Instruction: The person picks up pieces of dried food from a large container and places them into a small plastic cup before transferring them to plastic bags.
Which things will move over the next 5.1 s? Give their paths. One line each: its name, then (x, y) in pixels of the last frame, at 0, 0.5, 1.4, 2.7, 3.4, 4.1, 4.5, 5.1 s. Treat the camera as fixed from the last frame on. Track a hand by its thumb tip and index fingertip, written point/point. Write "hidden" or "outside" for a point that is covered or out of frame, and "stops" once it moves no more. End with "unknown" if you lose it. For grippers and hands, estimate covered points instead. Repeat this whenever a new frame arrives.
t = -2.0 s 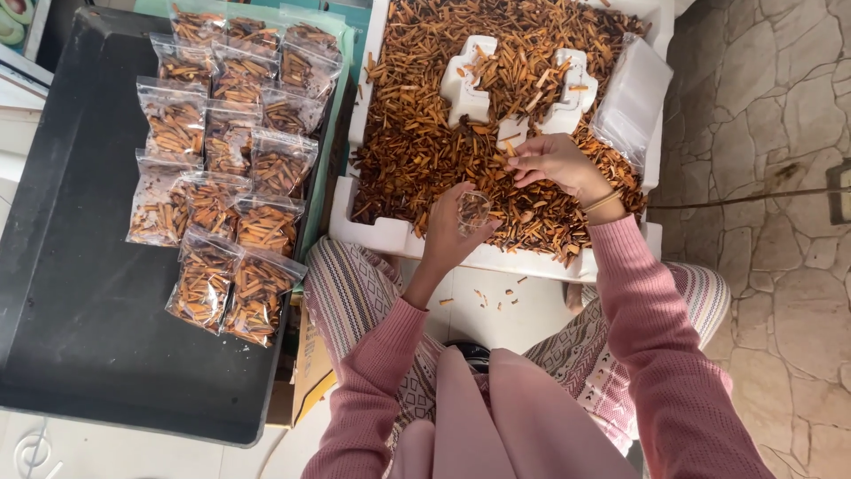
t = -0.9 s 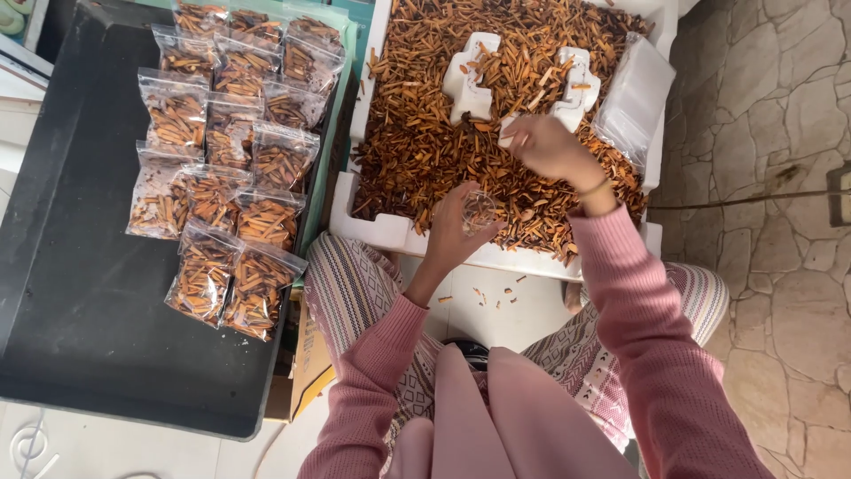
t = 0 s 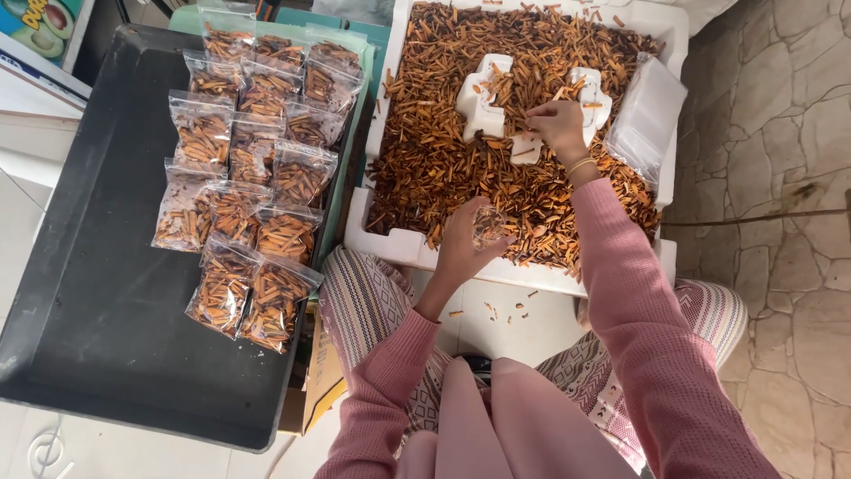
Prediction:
small clear plastic cup: (489, 224) (491, 225) (489, 227) (484, 225) (488, 228) (490, 228) (488, 228) (492, 189)
orange-brown dried food piece: (521, 116) (521, 177) (489, 207) hidden hidden hidden hidden hidden
orange-brown dried food piece: hidden hidden hidden (513, 201) (516, 180) (511, 184) (486, 214) hidden
left hand: (512, 241)/(485, 201) (513, 243)/(486, 201) (510, 245)/(483, 204) (492, 227)/(481, 200) (517, 250)/(481, 199) (515, 246)/(482, 196) (514, 245)/(482, 198) (516, 204)/(487, 163)
right hand: (533, 124)/(526, 117) (535, 174)/(530, 166) (502, 211)/(494, 208) (521, 209)/(518, 200) (525, 191)/(524, 180) (521, 193)/(518, 183) (503, 226)/(496, 214) (523, 118)/(502, 73)

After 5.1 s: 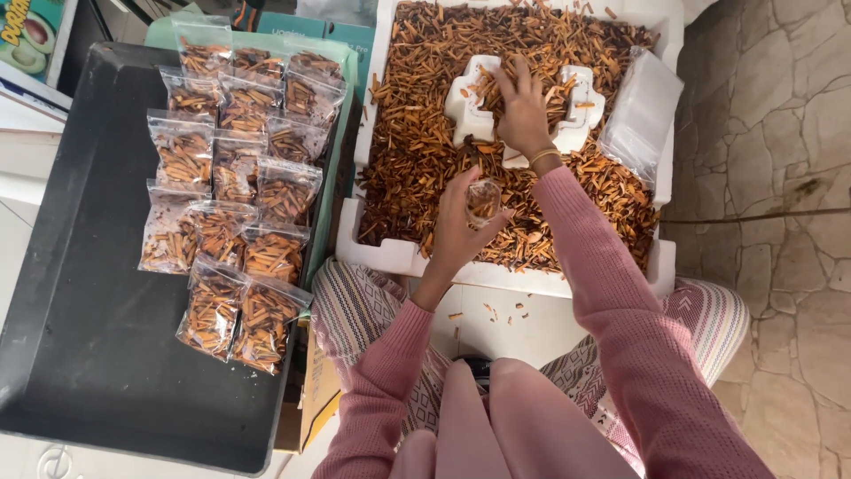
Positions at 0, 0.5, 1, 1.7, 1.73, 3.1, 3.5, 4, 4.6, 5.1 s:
small clear plastic cup: (484, 198) (477, 200) (467, 208) (475, 202) stops
orange-brown dried food piece: hidden hidden (513, 104) (480, 205) (480, 205) hidden hidden hidden hidden hidden
orange-brown dried food piece: hidden hidden hidden hidden hidden (512, 126) (518, 136) (510, 178) hidden hidden
left hand: (510, 214)/(478, 170) (501, 219)/(464, 169) (494, 222)/(453, 175) (502, 223)/(460, 170) (502, 223)/(460, 170) (496, 224)/(460, 177) stops
right hand: (518, 114)/(494, 67) (517, 99)/(510, 91) (521, 116)/(519, 115) (492, 207)/(486, 187) (496, 197)/(488, 177) (523, 120)/(519, 117) (524, 138)/(523, 128) (517, 163)/(507, 155) (509, 146)/(506, 131) (496, 159)/(497, 150)

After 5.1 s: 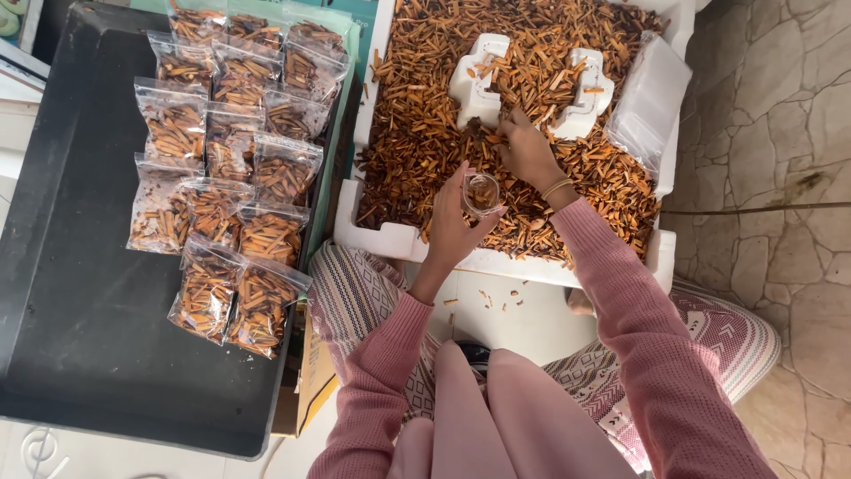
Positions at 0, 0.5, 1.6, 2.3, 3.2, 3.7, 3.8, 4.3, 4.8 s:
small clear plastic cup: (481, 193) (481, 194) (478, 193) (479, 197) (486, 196) (514, 208) (519, 208) (540, 200) (597, 185)
orange-brown dried food piece: hidden (507, 136) (506, 157) hidden hidden hidden hidden hidden hidden
left hand: (505, 213)/(464, 163) (505, 212)/(465, 163) (505, 212)/(467, 165) (503, 212)/(469, 168) (509, 213)/(475, 165) (529, 218)/(514, 181) (534, 218)/(519, 180) (553, 218)/(533, 160) (487, 157)/(455, 144)
right hand: (500, 146)/(502, 137) (510, 148)/(512, 143) (505, 165)/(498, 149) (501, 167)/(503, 158) (502, 177)/(496, 167) (510, 243)/(509, 161) (515, 244)/(512, 174) (522, 217)/(531, 187) (567, 192)/(591, 176)

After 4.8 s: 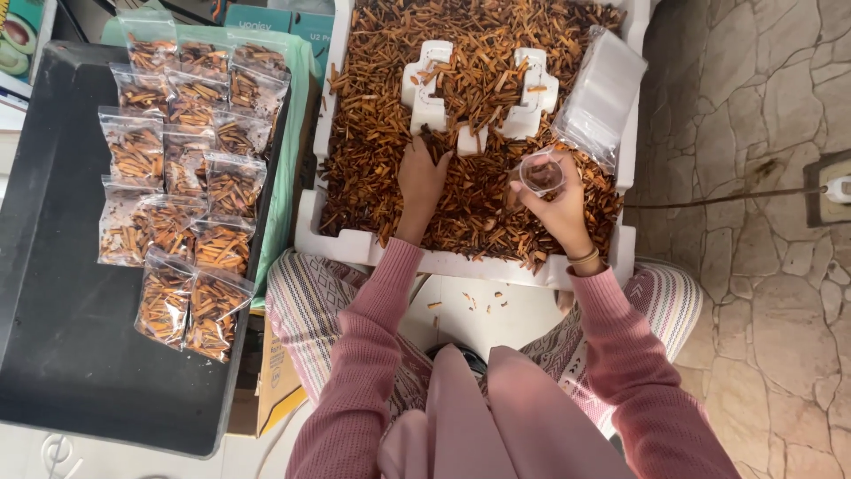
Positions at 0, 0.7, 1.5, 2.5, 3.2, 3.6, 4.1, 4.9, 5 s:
small clear plastic cup: (541, 174) (533, 178) (530, 190) (536, 174) (523, 182) stops
orange-brown dried food piece: hidden hidden hidden hidden (459, 102) (465, 116) (455, 119) (486, 143) (508, 159)
left hand: (448, 152)/(418, 141) (422, 167)/(424, 156) (546, 174)/(554, 163) (474, 70)/(477, 59) (458, 99)/(456, 98) (459, 115)/(456, 111) (451, 112)/(449, 116) (484, 129)/(486, 129) (511, 143)/(514, 142)
right hand: (512, 183)/(535, 165) (506, 186)/(526, 170) (496, 198)/(521, 167) (507, 183)/(531, 157) (499, 191)/(520, 166) stops

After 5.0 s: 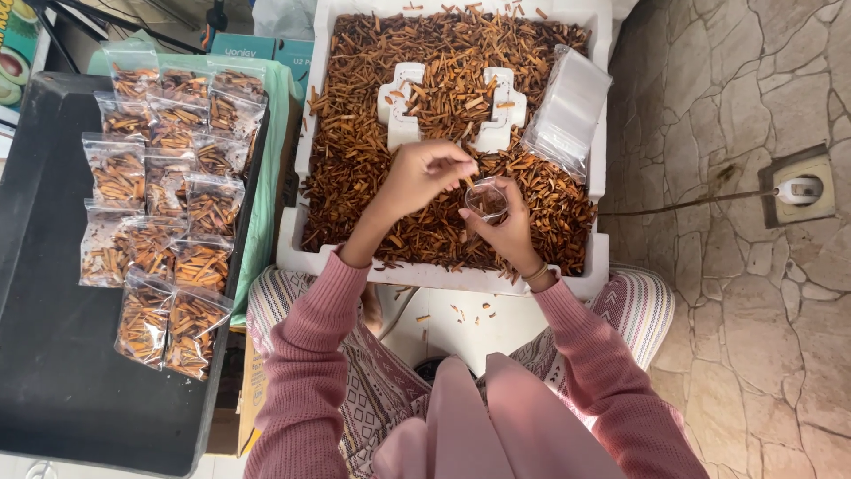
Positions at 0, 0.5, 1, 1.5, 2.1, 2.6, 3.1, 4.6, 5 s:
orange-brown dried food piece: hidden hidden hidden (438, 113) (453, 148) hidden hidden hidden hidden
left hand: (469, 164)/(473, 163) (494, 185)/(502, 181) (459, 111)/(452, 99) (442, 114)/(443, 108) (448, 135)/(450, 129) (485, 197)/(494, 193) (451, 133)/(431, 117) (443, 147)/(447, 139) (456, 155)/(463, 143)

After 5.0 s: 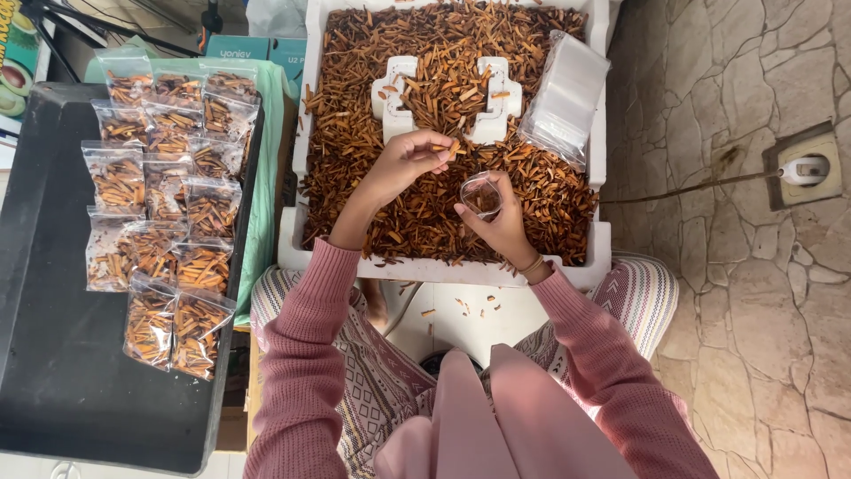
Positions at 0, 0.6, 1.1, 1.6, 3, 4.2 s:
orange-brown dried food piece: (448, 146) (484, 183) hidden hidden hidden hidden
left hand: (447, 154)/(454, 142) (483, 196)/(492, 180) (440, 122)/(425, 108) (445, 138)/(433, 119) (433, 144)/(439, 139) (439, 147)/(421, 141)

